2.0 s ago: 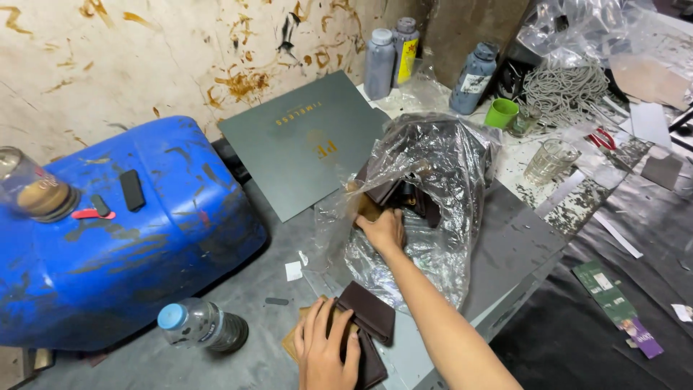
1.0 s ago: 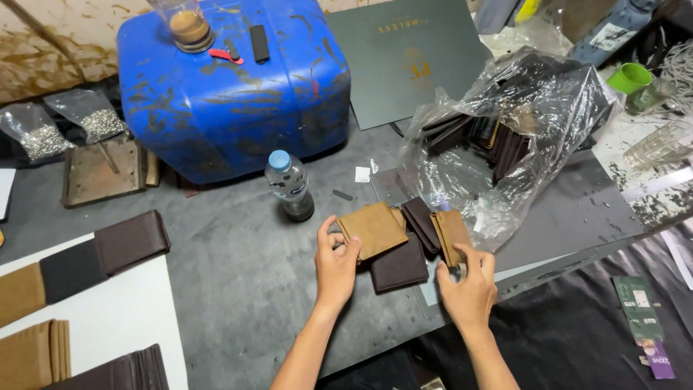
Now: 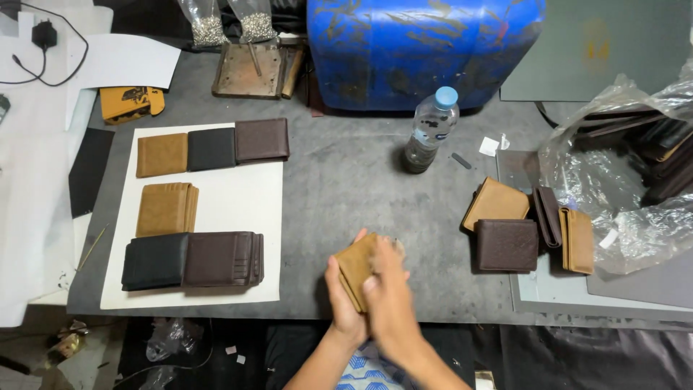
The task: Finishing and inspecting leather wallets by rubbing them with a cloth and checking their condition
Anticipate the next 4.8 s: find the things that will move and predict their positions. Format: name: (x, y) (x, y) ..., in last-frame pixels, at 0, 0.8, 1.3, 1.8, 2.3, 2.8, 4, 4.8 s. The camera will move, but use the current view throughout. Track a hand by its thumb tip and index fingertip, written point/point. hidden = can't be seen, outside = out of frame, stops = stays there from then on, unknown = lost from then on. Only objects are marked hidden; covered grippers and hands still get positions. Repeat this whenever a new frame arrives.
tan leather bifold wallet: (358, 269) (364, 257) (370, 264) (346, 274) (358, 259) (348, 261) (349, 260) (333, 230)
tan leather card holder insert: hidden hidden hidden hidden hidden hidden (361, 267) (396, 245)
small beige rubbing cloth: (388, 249) (350, 278) (391, 261) (349, 281) (317, 289) (399, 273) (379, 276) (415, 286)
left hand: (333, 257)/(364, 232) (328, 250)/(357, 221) (326, 252)/(345, 231) (320, 258)/(364, 222) (294, 246)/(352, 213) (317, 248)/(328, 222) (349, 262)/(343, 230) (297, 226)/(298, 215)
right hand: (385, 286)/(397, 247) (334, 339)/(342, 269) (395, 261)/(401, 236) (351, 328)/(348, 267) (320, 320)/(307, 300) (412, 273)/(398, 265) (368, 277)/(360, 265) (429, 251)/(419, 267)

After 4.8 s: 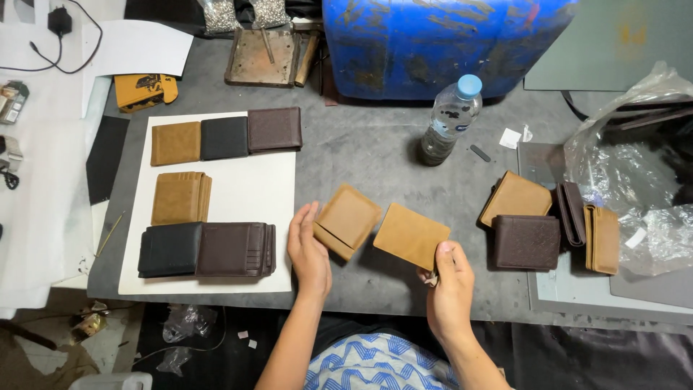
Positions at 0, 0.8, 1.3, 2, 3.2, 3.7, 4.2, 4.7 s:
tan leather card holder insert: (412, 236) (388, 244) (369, 249) (365, 235) (357, 257) (360, 254) (391, 250) (369, 262)
small beige rubbing cloth: (430, 278) (361, 239) (409, 220) (406, 243) (351, 257) (404, 296) (409, 273) (387, 294)
left hand: (310, 215)/(311, 204) (339, 235)/(368, 208) (350, 236)/(378, 210) (340, 230)/(353, 210) (309, 237)/(374, 211) (314, 230)/(364, 211) (376, 249)/(384, 247) (346, 246)/(370, 218)
right hand: (446, 243)/(435, 260) (344, 329)/(346, 261) (357, 309)/(360, 248) (409, 244)/(410, 256) (357, 312)/(357, 262) (416, 290)/(406, 300) (405, 261)/(399, 248) (382, 289)/(380, 274)

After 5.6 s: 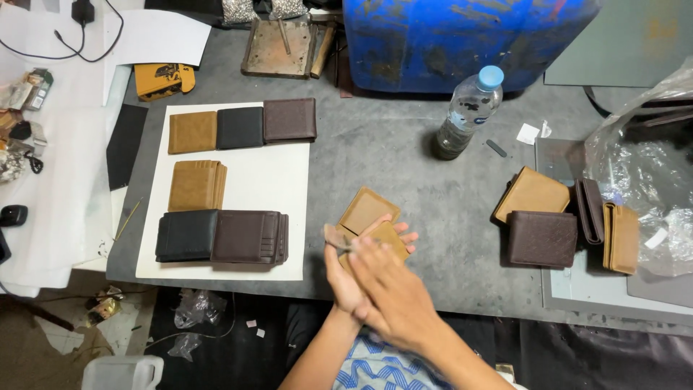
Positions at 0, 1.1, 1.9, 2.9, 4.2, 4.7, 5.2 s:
tan leather bifold wallet: (368, 213) (368, 213) (366, 187) (365, 221) (374, 244) (383, 258) (341, 240)
tan leather card holder insert: (384, 243) (394, 256) (433, 263) (421, 249) (407, 300) (411, 312) (397, 291)
small beige rubbing cloth: (341, 239) (413, 294) (440, 311) (430, 291) hidden hidden (429, 298)
left hand: (330, 242)/(388, 218) (356, 226)/(365, 256) (351, 198)/(345, 203) (324, 213)/(351, 188) (348, 233)/(390, 214) (389, 273)/(417, 235) (323, 236)/(360, 210)
right hand: (355, 309)/(350, 256) (414, 262)/(399, 255) (448, 281)/(439, 265) (436, 264)/(434, 256) (395, 276)/(418, 291) (399, 275)/(393, 265) (440, 279)/(401, 266)

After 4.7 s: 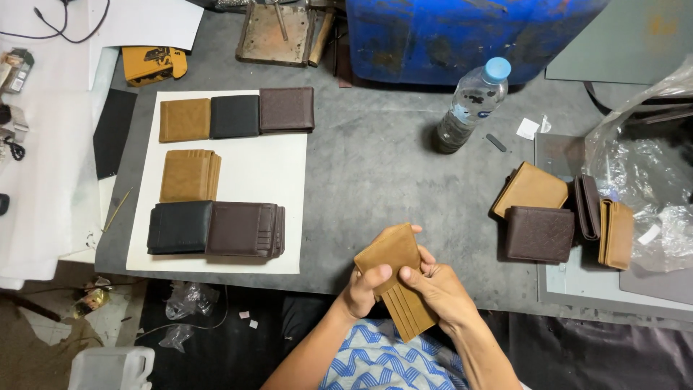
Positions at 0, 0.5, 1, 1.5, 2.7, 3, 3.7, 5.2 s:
tan leather bifold wallet: (387, 253) (350, 237) (371, 244) (385, 262) (387, 225) (356, 217) (391, 237) (358, 211)
tan leather card holder insert: (409, 307) (397, 286) (401, 293) (413, 295) (385, 249) (378, 238) hidden hidden
small beige rubbing cloth: hidden (429, 293) (440, 282) (449, 272) (370, 249) (426, 232) (386, 249) (376, 260)
left hand: (391, 268)/(419, 230) (324, 230)/(361, 203) (339, 237)/(391, 209) (362, 252)/(399, 223) (336, 214)/(397, 189) (298, 199)/(359, 177) (370, 213)/(393, 201) (311, 203)/(378, 209)
right hand: (399, 270)/(391, 259) (441, 274)/(401, 260) (415, 270)/(414, 282) (474, 254)/(457, 264) (358, 334)/(358, 258) (447, 235)/(437, 213) (397, 287)/(387, 264) (367, 321)/(345, 288)

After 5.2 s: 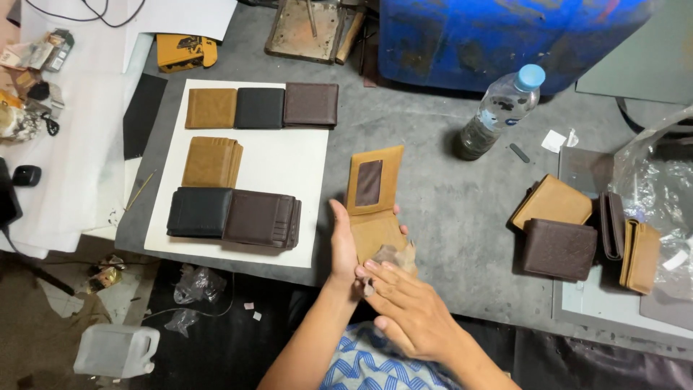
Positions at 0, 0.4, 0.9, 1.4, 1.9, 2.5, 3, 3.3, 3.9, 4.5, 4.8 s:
tan leather bifold wallet: (376, 211) (353, 202) (390, 206) (406, 253) (404, 247) (398, 274) (396, 255) (399, 261) (389, 247) (375, 239) (389, 245)
small beige rubbing cloth: (392, 261) (439, 257) (385, 211) (405, 252) (441, 191) (415, 208) (400, 232) (396, 201) (451, 242) (406, 270) (451, 236)
left hand: (330, 199)/(396, 211) (303, 198)/(373, 177) (358, 211)/(419, 212) (362, 218)/(423, 229) (383, 217)/(395, 214) (380, 224)/(417, 228) (363, 223)/(413, 228) (370, 224)/(403, 213) (364, 221)/(388, 222) (349, 223)/(365, 229) (372, 218)/(386, 217)
right hand: (378, 322)/(359, 286) (444, 276)/(433, 265) (375, 246)/(374, 222) (420, 270)/(411, 251) (427, 240)/(432, 202) (398, 252)/(396, 203) (391, 290)/(377, 246) (380, 263)/(375, 210) (450, 261)/(449, 246) (417, 291)/(401, 286) (460, 238)/(456, 224)

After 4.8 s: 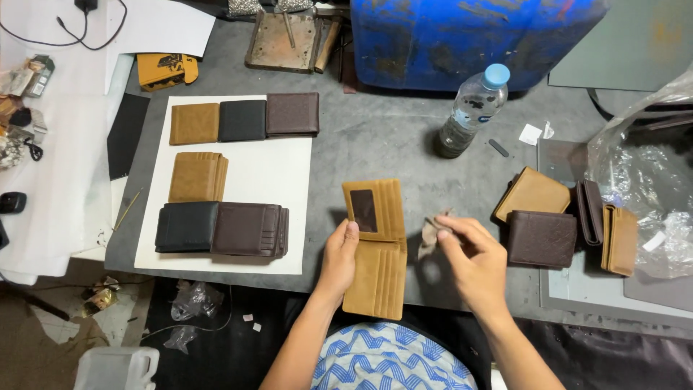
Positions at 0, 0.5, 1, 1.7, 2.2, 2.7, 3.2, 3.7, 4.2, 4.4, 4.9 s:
tan leather bifold wallet: (376, 246) (379, 248) (369, 234) (358, 231) (354, 230) (350, 225) (382, 237) (402, 243) (401, 265) (400, 267) (394, 249)
tan leather card holder insert: hidden hidden hidden hidden hidden hidden hidden (394, 213) (380, 253) (380, 262) (369, 234)
small beige rubbing cloth: (432, 233) (417, 198) (416, 248) (387, 289) (373, 297) (428, 230) (415, 286) (424, 286) hidden hidden hidden
left hand: (357, 220)/(372, 219) (353, 228)/(371, 235) (344, 210)/(350, 234) (335, 210)/(337, 233) (329, 209)/(334, 229) (319, 214)/(331, 225) (351, 227)/(362, 227) (365, 239)/(358, 207) (373, 249)/(391, 216) (373, 261)/(383, 230) (378, 241)/(373, 205)
right hand: (441, 234)/(436, 220) (414, 202)/(411, 196) (432, 243)/(427, 237) (396, 292)/(387, 293) (381, 315)/(373, 317) (435, 236)/(436, 234) (415, 252)/(413, 266) (420, 259)/(410, 250) (446, 247)/(409, 243) (445, 240)/(406, 237) (444, 227)/(400, 234)

